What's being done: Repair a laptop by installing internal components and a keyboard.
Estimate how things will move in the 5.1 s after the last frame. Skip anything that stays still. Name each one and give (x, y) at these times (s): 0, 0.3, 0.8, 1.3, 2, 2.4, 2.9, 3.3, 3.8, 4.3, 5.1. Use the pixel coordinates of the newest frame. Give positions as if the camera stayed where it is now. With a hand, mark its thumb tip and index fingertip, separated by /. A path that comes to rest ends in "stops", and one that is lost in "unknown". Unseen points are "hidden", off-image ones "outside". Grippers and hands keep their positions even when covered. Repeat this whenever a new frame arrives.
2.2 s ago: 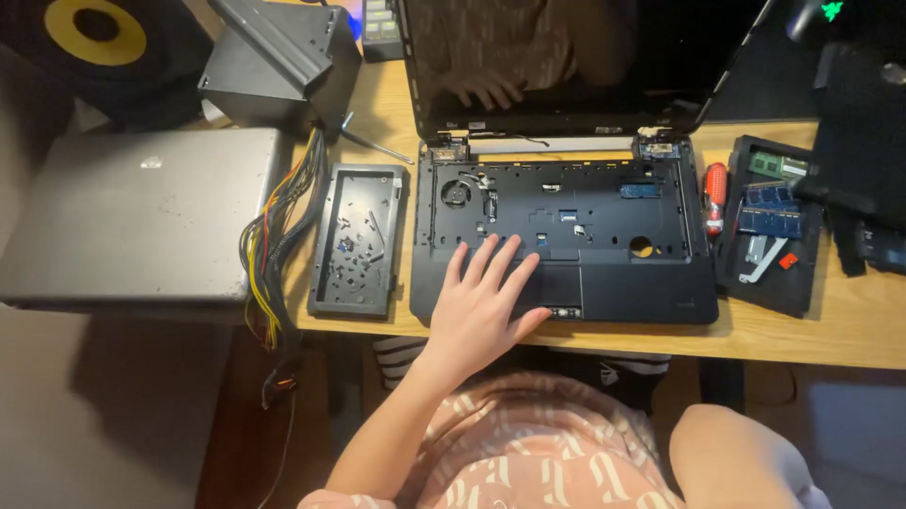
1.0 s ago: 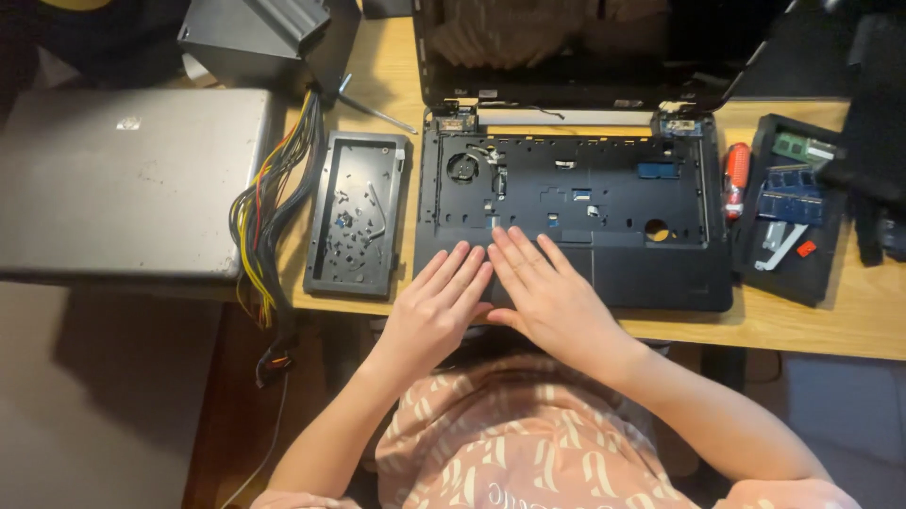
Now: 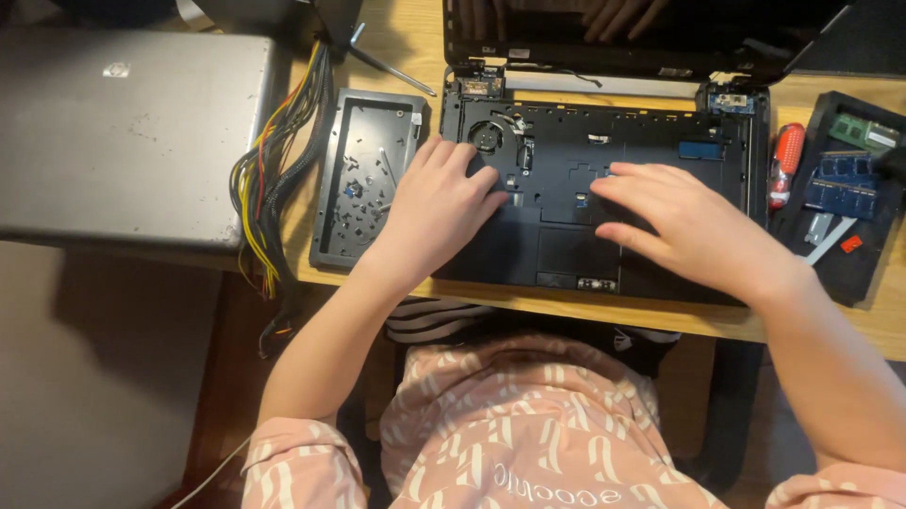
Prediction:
thin red-handled tweezers: hidden hidden hidden hidden hidden hidden hidden hidden (796, 207) (800, 191) (787, 64)
left hand: (503, 201)/(490, 175) (523, 179)/(505, 160) (548, 178)/(540, 88) (578, 207)/(599, 162) (600, 151)/(593, 144) (596, 145)/(588, 139) (595, 139)/(581, 142) (598, 140)/(583, 141) (599, 139)/(591, 135) (595, 134)/(587, 129) (589, 139)/(586, 131)
right hand: (606, 241)/(599, 189) (663, 212)/(637, 186) (841, 178)/(851, 171) (811, 214)/(833, 210) (816, 226)/(818, 207) (812, 242)/(810, 215) (817, 253)/(813, 231) (829, 202)/(835, 179) (816, 187)/(823, 170) (804, 192)/(802, 186) (787, 91)/(764, 43)

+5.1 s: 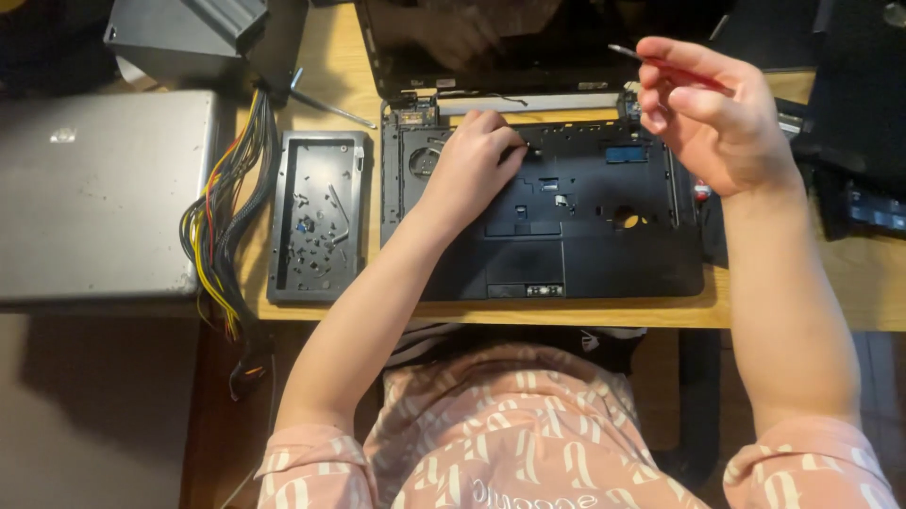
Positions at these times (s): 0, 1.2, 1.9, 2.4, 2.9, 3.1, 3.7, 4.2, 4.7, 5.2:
thin red-handled tweezers: (671, 69) (563, 123) (559, 120) (522, 110) (510, 104) (535, 107) (585, 127) (584, 125) (582, 127) (577, 127)
left hand: (521, 152)/(517, 145) (520, 155)/(517, 146) (520, 156)/(516, 147) (516, 157)/(513, 147) (515, 160)/(511, 148) (514, 163)/(513, 154) (503, 166)/(519, 154) (498, 169)/(517, 153) stops
right hand: (674, 93)/(649, 53) (552, 126)/(558, 127) (550, 115)/(558, 120) (516, 113)/(528, 112) (504, 121)/(514, 113) (522, 115)/(531, 123) (593, 97)/(591, 122) (589, 101)/(588, 124) (589, 101)/(588, 124) (579, 114)/(580, 127)

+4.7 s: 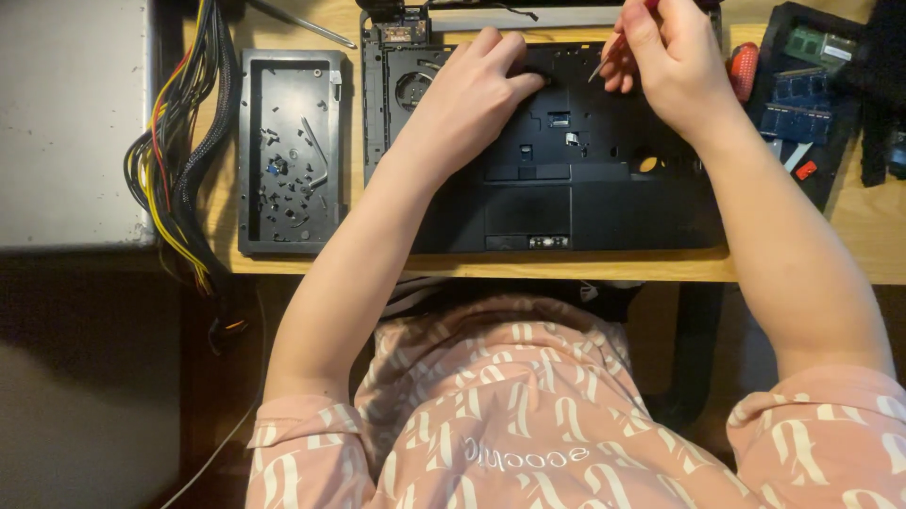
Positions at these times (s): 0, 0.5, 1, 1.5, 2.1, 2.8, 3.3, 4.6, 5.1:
thin red-handled tweezers: (617, 41) (611, 42) (600, 47) (598, 46) (599, 45) (597, 44) (610, 49) (656, 156) (623, 167)
left hand: (515, 97)/(538, 79) (511, 97)/(540, 74) (517, 99)/(535, 82) (511, 99)/(535, 85) (510, 100)/(532, 88) (501, 93)/(527, 82) (514, 102)/(536, 79) (542, 193)/(562, 152) (549, 192)/(567, 157)
right hand: (631, 5)/(624, 38) (617, 23)/(615, 41) (606, 34)/(599, 46) (604, 35)/(598, 45) (596, 40)/(591, 45) (596, 37)/(588, 46) (616, 37)/(605, 51) (668, 97)/(650, 115) (619, 168)/(591, 137)

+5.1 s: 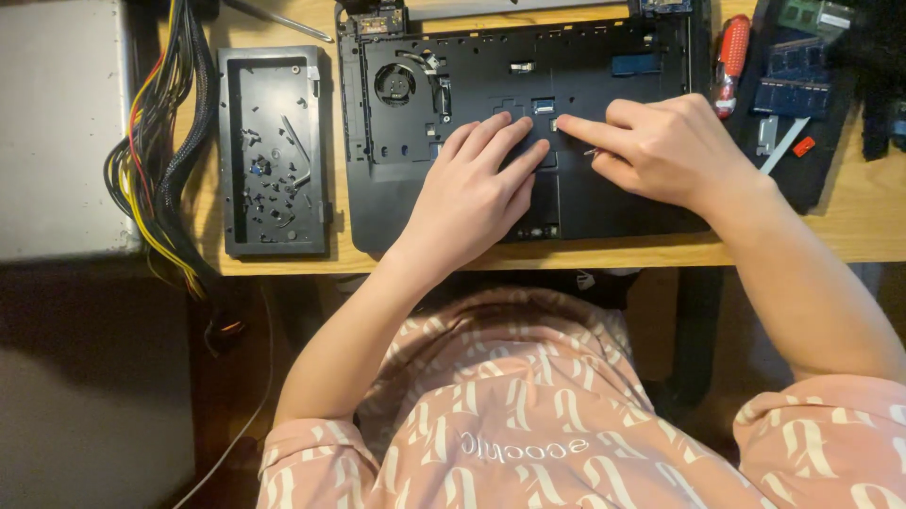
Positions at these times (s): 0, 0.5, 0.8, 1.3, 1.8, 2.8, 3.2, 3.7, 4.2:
thin red-handled tweezers: (600, 151) (604, 150) (613, 140) (615, 136) (616, 138) (624, 143) (662, 103) (623, 119) (624, 122)
left hand: (525, 180)/(540, 144) (523, 182)/(540, 143) (529, 167)/(543, 131) (528, 167)/(554, 120) (540, 163)/(560, 119) (521, 156)/(545, 121) (516, 156)/(542, 114) stops
right hand: (597, 152)/(566, 122) (599, 154)/(565, 125) (605, 145)/(570, 125) (596, 111)/(588, 93) (595, 128)/(577, 114) (604, 145)/(569, 126) (675, 77)/(638, 90) (603, 106)/(589, 111) (601, 112)/(593, 115)

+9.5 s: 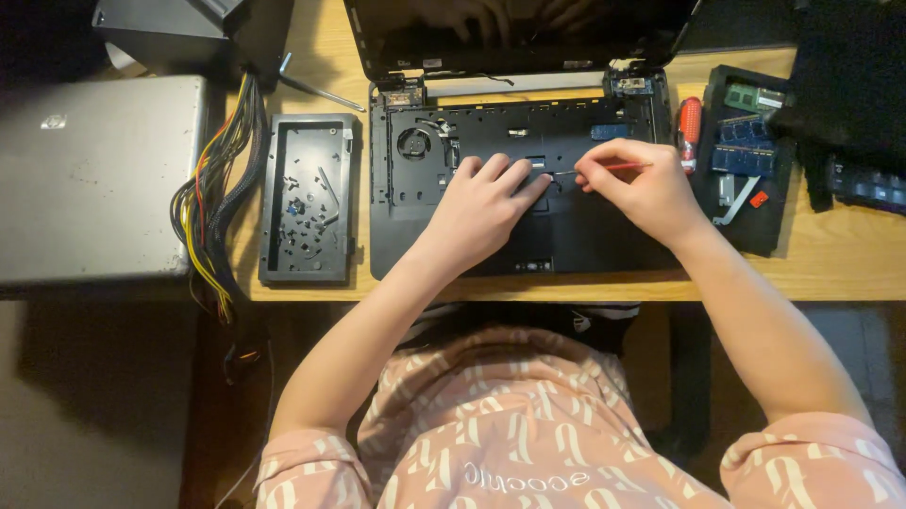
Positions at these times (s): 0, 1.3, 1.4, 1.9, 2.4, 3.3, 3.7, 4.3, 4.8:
thin red-handled tweezers: (602, 168) (600, 167) (601, 167) (598, 170) (601, 161) (596, 170) (598, 171) (610, 174) (560, 223)
left hand: (514, 204)/(542, 175) (511, 206)/(535, 179) (511, 205)/(534, 179) (510, 206)/(534, 179) (506, 206)/(537, 177) (497, 208)/(529, 180) (488, 202)/(523, 168) (517, 257)/(514, 221) (525, 286)/(532, 250)
right hand: (593, 159)/(582, 166) (582, 171)/(570, 169) (581, 171)/(570, 169) (579, 171)/(569, 171) (583, 166)/(573, 169) (582, 169)/(572, 168) (578, 173)/(568, 171) (590, 175)/(580, 175) (559, 275)/(558, 236)

